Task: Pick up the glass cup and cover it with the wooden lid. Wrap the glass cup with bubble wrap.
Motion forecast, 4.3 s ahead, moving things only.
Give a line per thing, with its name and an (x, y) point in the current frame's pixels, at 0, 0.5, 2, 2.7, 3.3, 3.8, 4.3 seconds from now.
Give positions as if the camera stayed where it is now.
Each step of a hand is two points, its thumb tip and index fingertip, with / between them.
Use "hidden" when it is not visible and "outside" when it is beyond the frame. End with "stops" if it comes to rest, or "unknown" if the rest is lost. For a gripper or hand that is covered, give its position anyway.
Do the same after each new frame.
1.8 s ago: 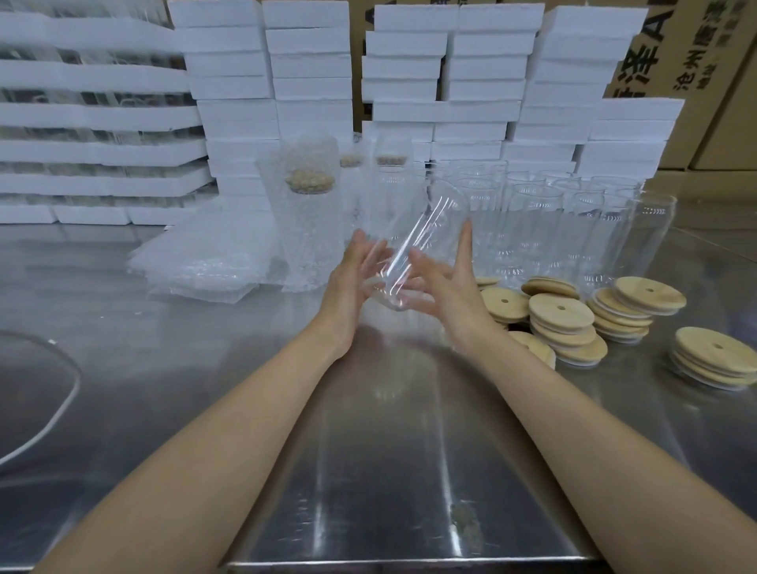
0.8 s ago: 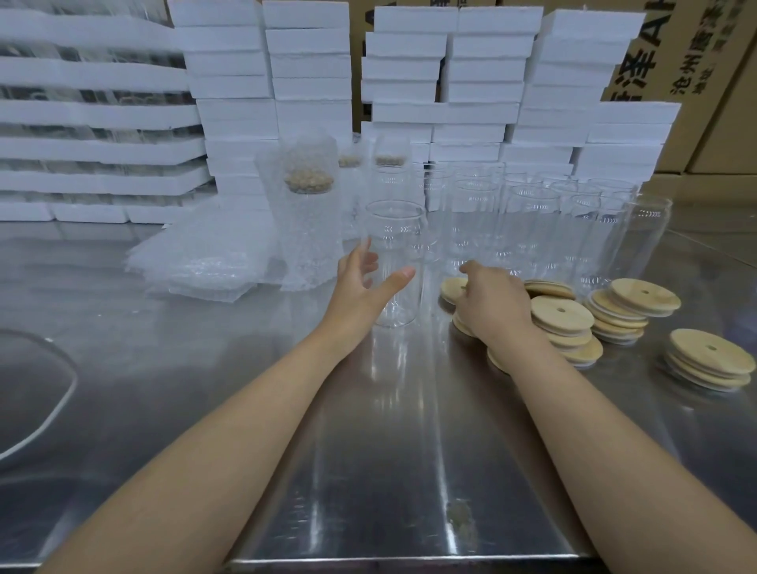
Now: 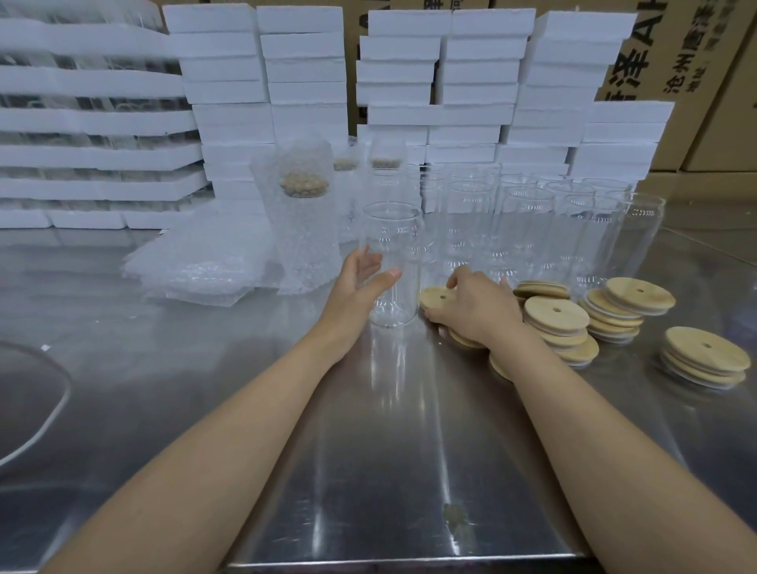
clear glass cup: (393, 265) (421, 275) (392, 280) (421, 272) (435, 236) (420, 246) (405, 253)
round wooden lid: (439, 299) (459, 182) (321, 207) (387, 209) (473, 201) (457, 219) (440, 224)
bubble wrap pouch: (203, 249) (203, 249) (200, 248) (300, 303) (307, 306) (316, 295) (342, 286)
left hand: (396, 269)/(377, 246) (418, 279)/(400, 249) (237, 278)/(235, 264) (363, 301)/(360, 283) (365, 297)/(364, 280) (385, 256)/(366, 230) (427, 292)/(391, 203)
right hand: (426, 306)/(452, 287) (467, 197)/(468, 189) (375, 286)/(427, 215) (395, 274)/(461, 204) (434, 230)/(510, 214) (405, 251)/(485, 232) (393, 250)/(466, 240)

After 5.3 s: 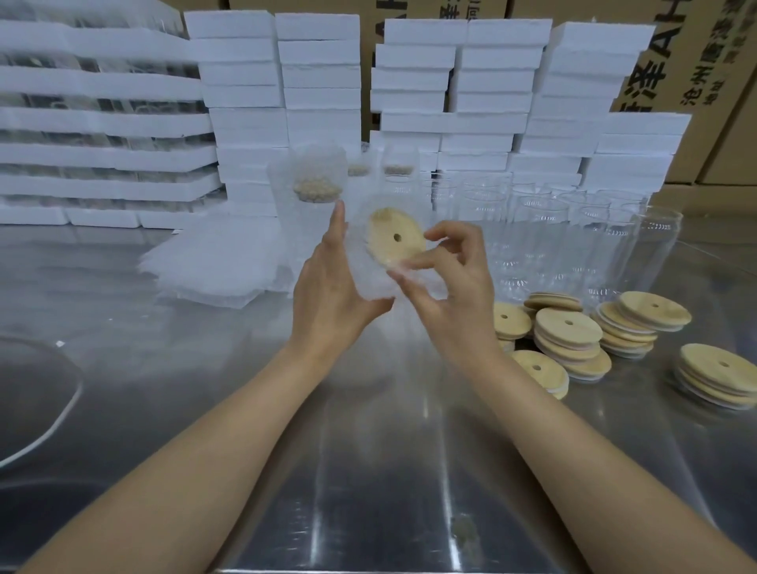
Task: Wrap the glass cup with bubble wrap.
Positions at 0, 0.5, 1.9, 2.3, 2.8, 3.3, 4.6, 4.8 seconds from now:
clear glass cup: (376, 267) (385, 269) (396, 285) (407, 284) (401, 288) (302, 219) (345, 250) (354, 253)
round wooden lid: (395, 237) (383, 205) (397, 225) (411, 226) (405, 227) (287, 167) (343, 203) (354, 206)
bubble wrap pouch: (367, 278) (388, 257) (396, 267) (399, 265) (399, 265) (293, 202) (337, 227) (349, 231)
left hand: (407, 289)/(340, 197) (391, 265)/(387, 240) (348, 328)/(345, 326) (350, 319)/(348, 320) (415, 303)/(372, 229) (343, 221)/(279, 203) (384, 247)/(312, 236) (392, 249)/(319, 233)
right hand: (392, 268)/(401, 259) (418, 251)/(407, 248) (403, 294)/(440, 228) (384, 303)/(430, 240) (412, 265)/(428, 230) (410, 273)/(412, 252) unknown

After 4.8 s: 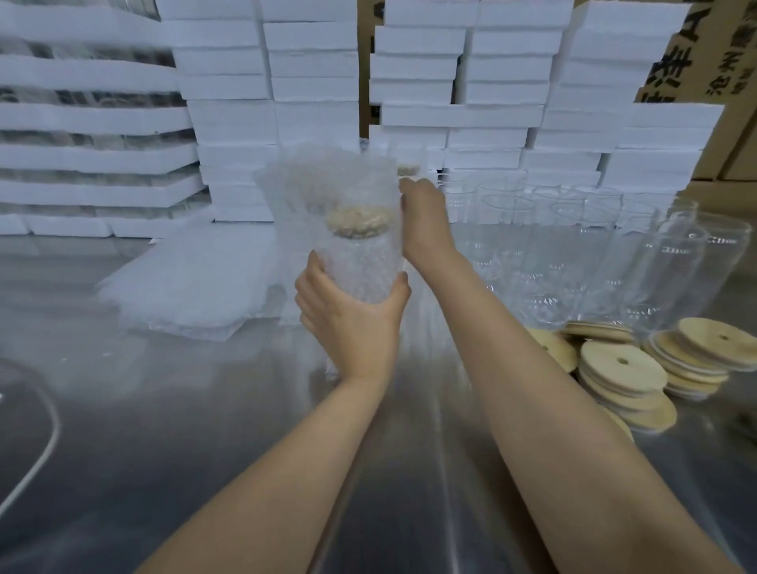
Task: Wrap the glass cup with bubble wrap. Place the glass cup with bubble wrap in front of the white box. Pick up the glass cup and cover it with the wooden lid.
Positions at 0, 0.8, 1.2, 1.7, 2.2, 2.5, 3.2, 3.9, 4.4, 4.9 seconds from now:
clear glass cup: (360, 278) (408, 229) (387, 218) (392, 236) stops
round wooden lid: (358, 221) (407, 189) (386, 179) (394, 185) stops
bubble wrap pouch: (352, 251) (410, 211) (389, 203) (393, 219) stops
clear glass cup: (410, 225) (510, 276) (490, 295) (470, 309) (436, 305) (429, 286) (425, 280) (422, 290) (418, 288) (422, 294)
round wooden lid: (551, 348) (551, 348) (551, 348) (551, 348) (551, 348) (551, 348) (551, 348) (551, 348) (536, 349) (521, 350)
left hand: (405, 272)/(315, 253) (429, 234)/(367, 211) (410, 220)/(351, 204) (397, 263)/(409, 257) (464, 332)/(401, 284) (435, 294)/(422, 277) (375, 279)/(402, 277) (411, 279)/(405, 277) (439, 308)/(392, 275) (446, 320)/(395, 279)
right hand: (406, 200)/(390, 204) (551, 226)/(528, 205) (513, 251)/(495, 230) (488, 266)/(464, 246) (465, 300)/(449, 247) (442, 298)/(430, 279) (433, 322)/(460, 275) (409, 343)/(462, 275) (461, 311)/(472, 291) (514, 352)/(519, 332)

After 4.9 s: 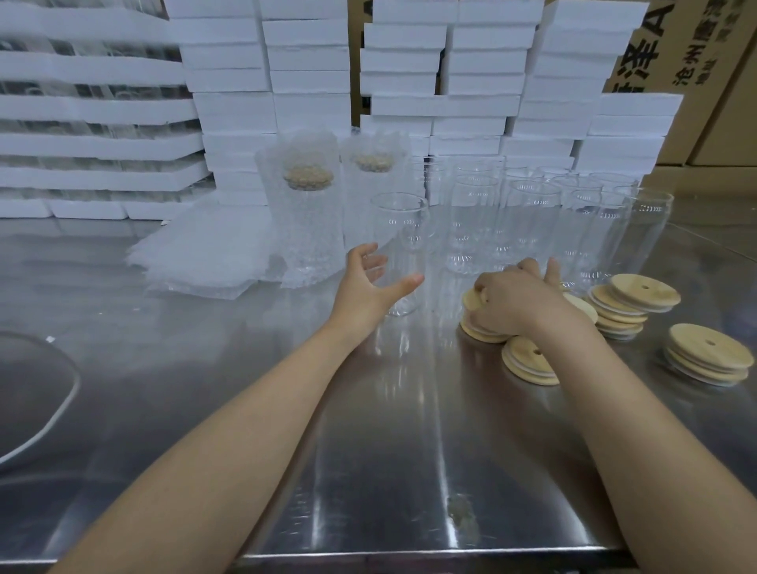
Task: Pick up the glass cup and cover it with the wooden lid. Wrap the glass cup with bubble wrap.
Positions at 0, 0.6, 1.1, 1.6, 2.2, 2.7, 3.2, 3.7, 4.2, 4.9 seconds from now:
clear glass cup: (400, 254) (404, 256) (433, 274) (428, 272) (425, 269) (424, 270) (423, 269) (462, 239) (435, 239) (415, 253)
round wooden lid: (483, 302) (473, 234) (434, 209) (431, 211) (429, 207) (427, 209) (428, 209) (503, 184) (494, 211) (465, 238)
bubble wrap pouch: (203, 245) (203, 245) (203, 245) (203, 245) (208, 238) (209, 249) (308, 276) (296, 290) (314, 291) (331, 287)
left hand: (419, 275)/(378, 244) (422, 282)/(378, 233) (448, 300)/(414, 242) (437, 284)/(412, 244) (227, 266)/(222, 261) (258, 254)/(256, 258) (384, 266)/(375, 253) (371, 287)/(369, 281) (351, 244)/(351, 234) (422, 292)/(420, 215)
right hand: (476, 302)/(484, 290) (447, 250)/(465, 219) (425, 212)/(420, 201) (417, 230)/(422, 203) (411, 266)/(455, 204) (410, 267)/(457, 203) (408, 266)/(456, 201) (460, 227)/(530, 187) (438, 240)/(500, 229) (413, 248)/(469, 249)

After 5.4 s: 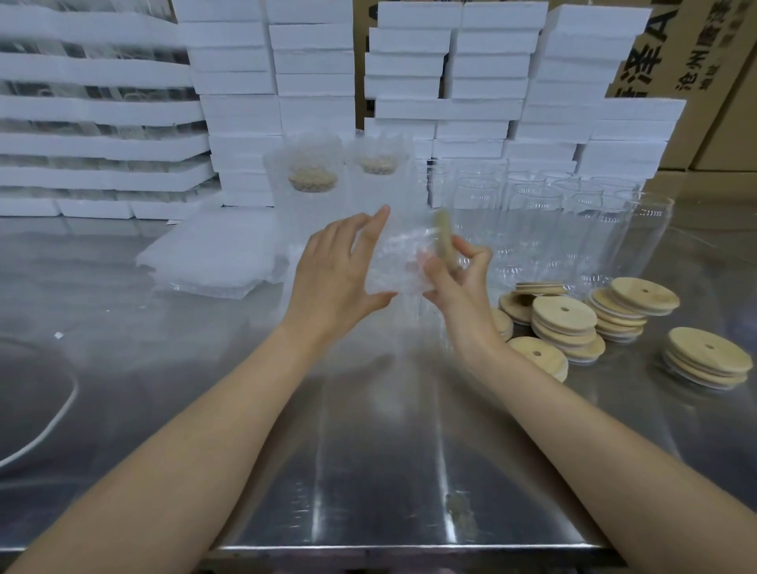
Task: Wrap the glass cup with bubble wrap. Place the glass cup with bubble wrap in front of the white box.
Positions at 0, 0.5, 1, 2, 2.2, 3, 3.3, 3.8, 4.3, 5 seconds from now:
clear glass cup: (393, 258) (373, 263) (401, 282) (391, 273) (344, 235) (372, 224) (376, 223) (368, 218) stops
round wooden lid: (446, 240) (369, 202) (403, 221) (391, 209) (336, 178) (371, 180) stops
bubble wrap pouch: (367, 272) (375, 248) (401, 270) (396, 254) (343, 223) (375, 208) (379, 208) (372, 204) stops
left hand: (389, 294)/(376, 207) (405, 245)/(344, 197) (372, 240)/(385, 201) (405, 292)/(379, 243) (365, 248)/(333, 216) (400, 227)/(340, 208) (400, 228)/(345, 211) (415, 232)/(400, 200) (387, 262)/(406, 261) (407, 254)/(383, 232)
right hand: (412, 248)/(442, 241) (447, 229)/(443, 205) (420, 239)/(440, 239) (454, 231)/(435, 235) (448, 262)/(433, 260) (405, 288)/(417, 250) (408, 292)/(409, 258) (415, 299)/(405, 265) (428, 289)/(421, 241) (412, 191)/(412, 175)

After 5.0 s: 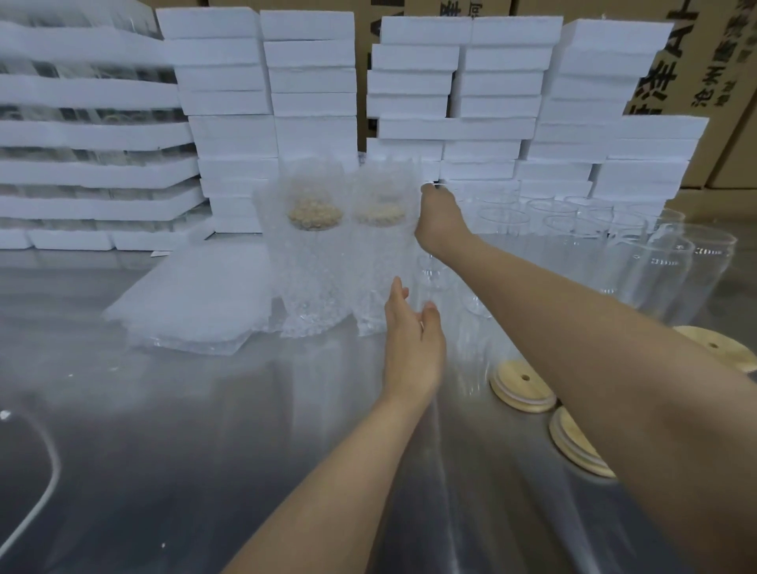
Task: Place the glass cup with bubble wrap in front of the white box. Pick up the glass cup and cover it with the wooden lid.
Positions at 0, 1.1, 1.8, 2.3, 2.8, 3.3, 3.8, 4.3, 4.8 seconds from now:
clear glass cup: (434, 239) (441, 320) (426, 311) (417, 310) (429, 310) (420, 303) (430, 310) (450, 284) (421, 326)
left hand: (427, 300)/(397, 272) (457, 324)/(408, 274) (398, 294)/(396, 276) (402, 292)/(390, 288) (383, 291)/(401, 275) (391, 285)/(401, 280) (382, 276)/(410, 261) (389, 305)/(423, 306) (361, 287)/(402, 270)
right hand: (426, 222)/(425, 203) (438, 264)/(437, 216) (434, 306)/(449, 275) (461, 295)/(445, 278) (462, 294)/(420, 283) (445, 301)/(442, 272) (463, 282)/(400, 300) (457, 308)/(495, 222) (424, 357)/(454, 289)

